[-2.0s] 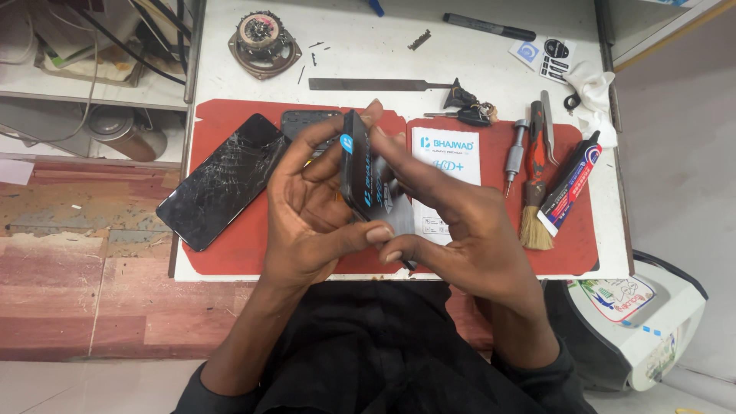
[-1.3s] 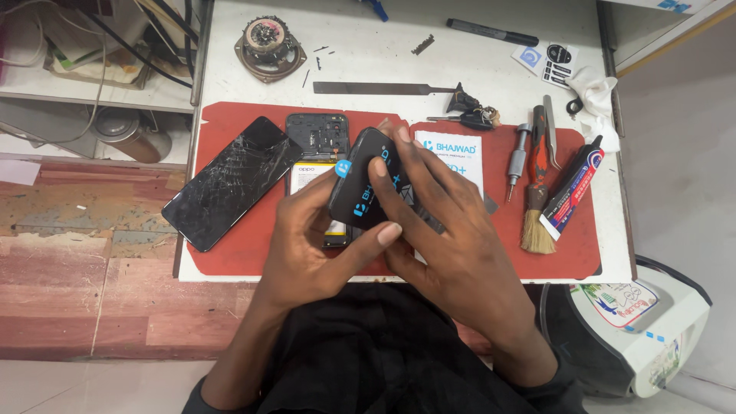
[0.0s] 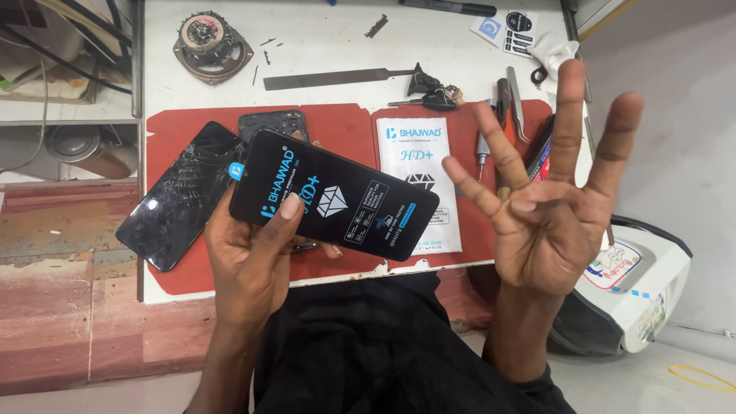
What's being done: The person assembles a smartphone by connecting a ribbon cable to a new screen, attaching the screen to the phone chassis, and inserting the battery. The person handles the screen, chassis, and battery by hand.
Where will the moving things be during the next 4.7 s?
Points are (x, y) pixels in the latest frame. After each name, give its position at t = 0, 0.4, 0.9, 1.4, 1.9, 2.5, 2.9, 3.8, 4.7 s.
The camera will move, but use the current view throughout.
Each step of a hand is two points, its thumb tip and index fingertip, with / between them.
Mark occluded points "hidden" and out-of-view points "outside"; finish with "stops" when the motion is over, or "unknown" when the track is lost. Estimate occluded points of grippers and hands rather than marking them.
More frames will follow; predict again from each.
new phone screen with chassis frame: (332, 197) (313, 199) (303, 200) (310, 194) (312, 192) (350, 156) (351, 156) (395, 143) (344, 207)
left hand: (292, 200)/(294, 176) (269, 200)/(274, 179) (253, 198)/(255, 171) (251, 189)/(264, 177) (259, 191)/(268, 177) (372, 221)/(349, 193) (371, 205)/(360, 195) (379, 259)/(375, 213) (333, 224)/(227, 126)
right hand: (521, 195)/(630, 94) (488, 191)/(607, 114) (516, 170)/(523, 152) (409, 218)/(395, 201) (404, 211)/(393, 200) (421, 212)/(419, 193) (421, 213)/(421, 194) (445, 228)/(467, 209) (418, 253)/(433, 234)

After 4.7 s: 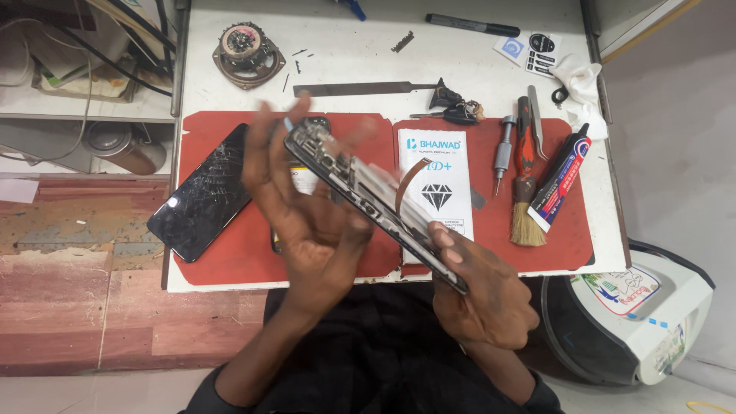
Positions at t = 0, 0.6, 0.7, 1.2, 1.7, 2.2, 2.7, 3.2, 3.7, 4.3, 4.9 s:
new phone screen with chassis frame: (374, 205) (352, 184) (362, 189) (386, 206) (385, 210) (385, 211) (382, 207) (379, 207) (379, 210) stops
left hand: (366, 218)/(272, 121) (305, 199)/(376, 163) (317, 208)/(371, 170) (354, 218)/(386, 170) (378, 234)/(376, 176) (364, 228)/(372, 169) (362, 226)/(368, 167) (361, 229)/(365, 166) (362, 227)/(367, 165) (368, 231)/(374, 167) (352, 230)/(377, 168)
right hand: (440, 255)/(455, 238) (399, 237)/(406, 221) (394, 235)/(402, 219) (385, 217)/(406, 187) (384, 208)/(396, 179) (409, 204)/(429, 186) (396, 215)/(420, 204) (390, 217)/(401, 197) (386, 220)/(395, 192) (387, 224)/(393, 198) (390, 221)/(395, 189)

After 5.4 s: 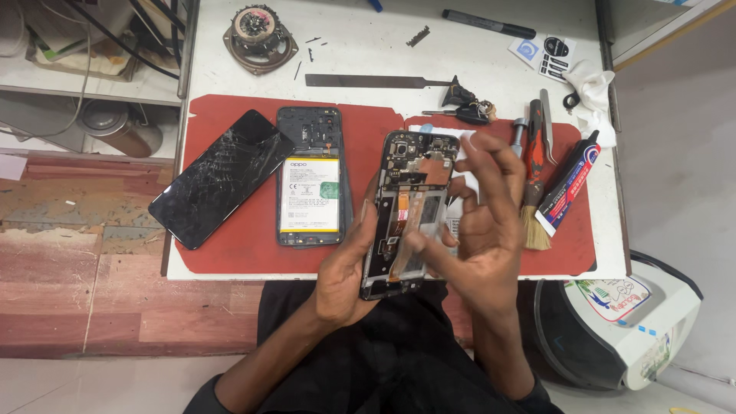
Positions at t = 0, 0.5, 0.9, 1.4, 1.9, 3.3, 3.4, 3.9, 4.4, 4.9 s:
new phone screen with chassis frame: (408, 214) (419, 221) (423, 224) (429, 225) (432, 226) (422, 223) (423, 225) (418, 223) stops
left hand: (363, 206)/(401, 165) (369, 211)/(413, 177) (376, 217)/(412, 181) (408, 235)/(413, 181) (413, 233)/(417, 182) (417, 231)/(421, 178) (416, 231)/(417, 175) (414, 231)/(416, 175) (407, 233)/(405, 180) (408, 235)/(400, 183)
right hand: (410, 233)/(466, 142) (399, 244)/(448, 136) (411, 226)/(431, 186) (424, 214)/(431, 193) (428, 212)/(437, 195) (425, 208)/(437, 198) (425, 210)/(435, 198) (422, 209)/(430, 198) (419, 214)/(424, 203) (424, 217)/(422, 203)

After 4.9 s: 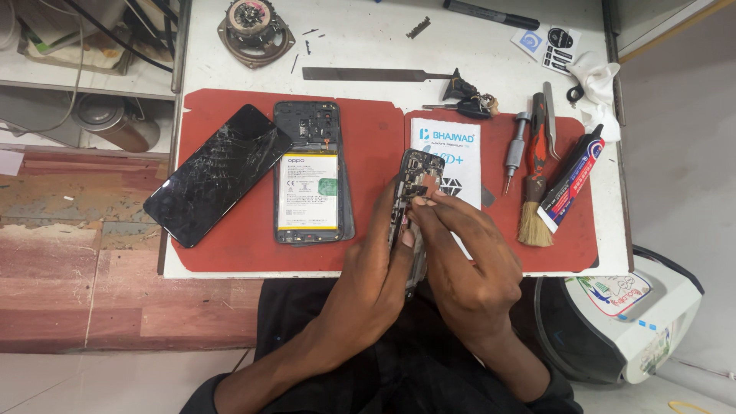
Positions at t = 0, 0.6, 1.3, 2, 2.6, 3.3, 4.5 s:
left hand: (407, 233)/(399, 179) (406, 236)/(396, 177) (405, 239)/(394, 179) (397, 238)/(391, 174) (403, 240)/(392, 178) (396, 232)/(389, 175) (395, 236)/(384, 176)
right hand: (424, 215)/(422, 201) (417, 217)/(415, 198) (418, 216)/(417, 202) (414, 224)/(411, 200) (419, 224)/(415, 201) (414, 208)/(406, 196) (416, 217)/(406, 191)

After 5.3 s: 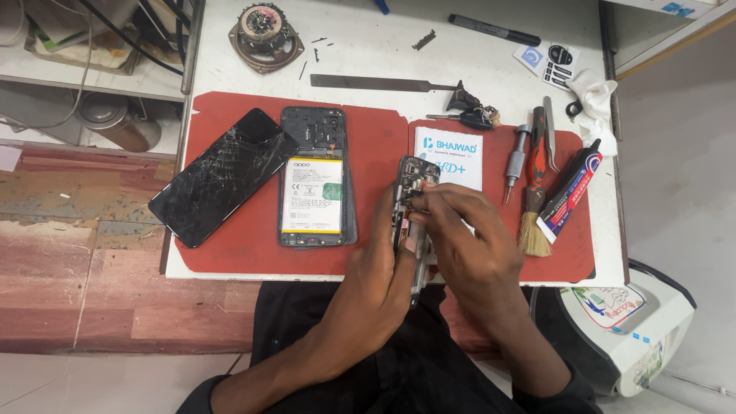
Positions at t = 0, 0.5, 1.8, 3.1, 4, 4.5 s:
left hand: (408, 247)/(392, 186) (409, 248)/(395, 186) (413, 249)/(397, 187) (407, 246)/(405, 196) (373, 224)/(411, 184) (373, 220)/(401, 181)
right hand: (420, 214)/(426, 191) (423, 212)/(425, 199) (428, 217)/(425, 204) (415, 223)/(442, 175) (397, 283)/(459, 164) (398, 266)/(448, 166)

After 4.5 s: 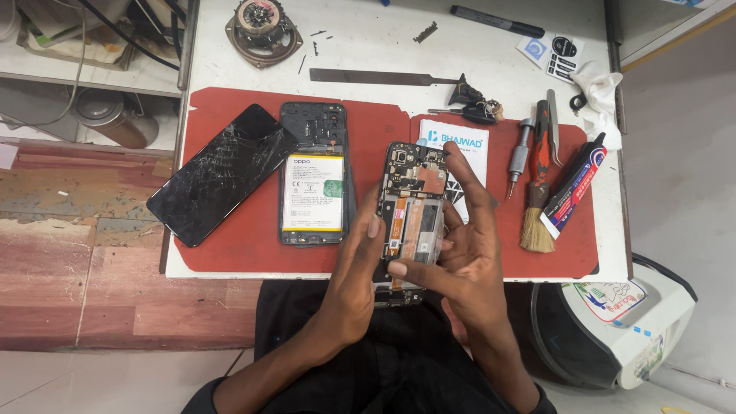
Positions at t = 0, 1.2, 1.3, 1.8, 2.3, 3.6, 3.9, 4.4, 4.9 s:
new phone screen with chassis frame: (409, 224) (390, 212) (390, 212) (391, 212) (388, 212) (386, 213) (387, 213) (382, 212) (381, 212)
left hand: (370, 219)/(399, 178) (361, 217)/(377, 164) (363, 217)/(378, 164) (362, 216)/(370, 165) (364, 213)/(376, 163) (349, 210)/(366, 164) (358, 221)/(370, 173) (350, 217)/(359, 168) (345, 209)/(360, 165)
right hand: (397, 264)/(447, 162) (382, 259)/(394, 247) (384, 256)/(393, 249) (390, 240)/(402, 231) (388, 250)/(398, 246) (382, 250)/(389, 237) (381, 241)/(390, 232) (378, 229)/(394, 219) (373, 242)/(401, 185)

